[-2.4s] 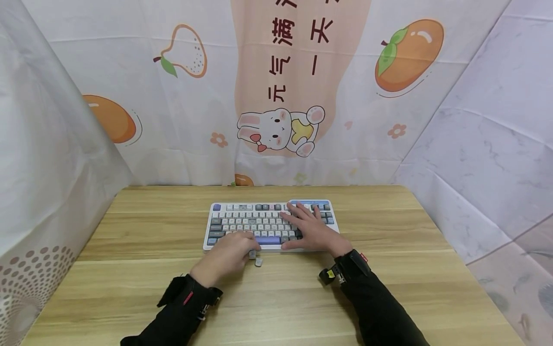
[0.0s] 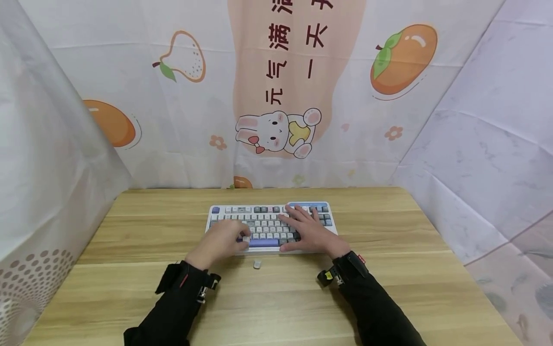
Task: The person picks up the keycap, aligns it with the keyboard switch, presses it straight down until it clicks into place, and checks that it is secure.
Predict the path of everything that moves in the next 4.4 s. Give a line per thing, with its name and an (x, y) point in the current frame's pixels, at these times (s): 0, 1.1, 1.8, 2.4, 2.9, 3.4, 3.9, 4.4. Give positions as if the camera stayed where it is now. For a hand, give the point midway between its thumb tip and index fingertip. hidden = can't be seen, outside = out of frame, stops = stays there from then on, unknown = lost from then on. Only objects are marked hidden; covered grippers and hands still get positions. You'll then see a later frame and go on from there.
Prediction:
small white keycap: (240, 237) (239, 207) hidden hidden (241, 208) stops
left hand: (253, 242) (248, 209) (245, 210) (245, 218) (247, 223) (258, 233) (262, 259) (262, 266)

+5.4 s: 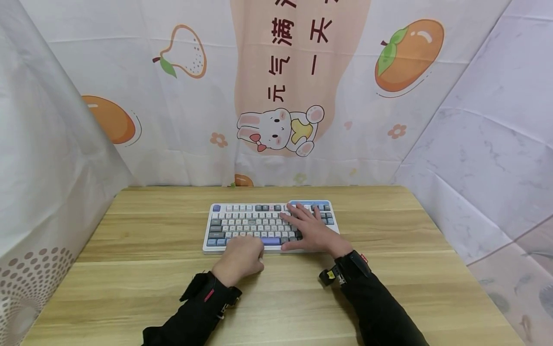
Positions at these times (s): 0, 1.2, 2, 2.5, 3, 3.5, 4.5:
small white keycap: (260, 259) hidden (250, 220) (250, 221) hidden hidden hidden

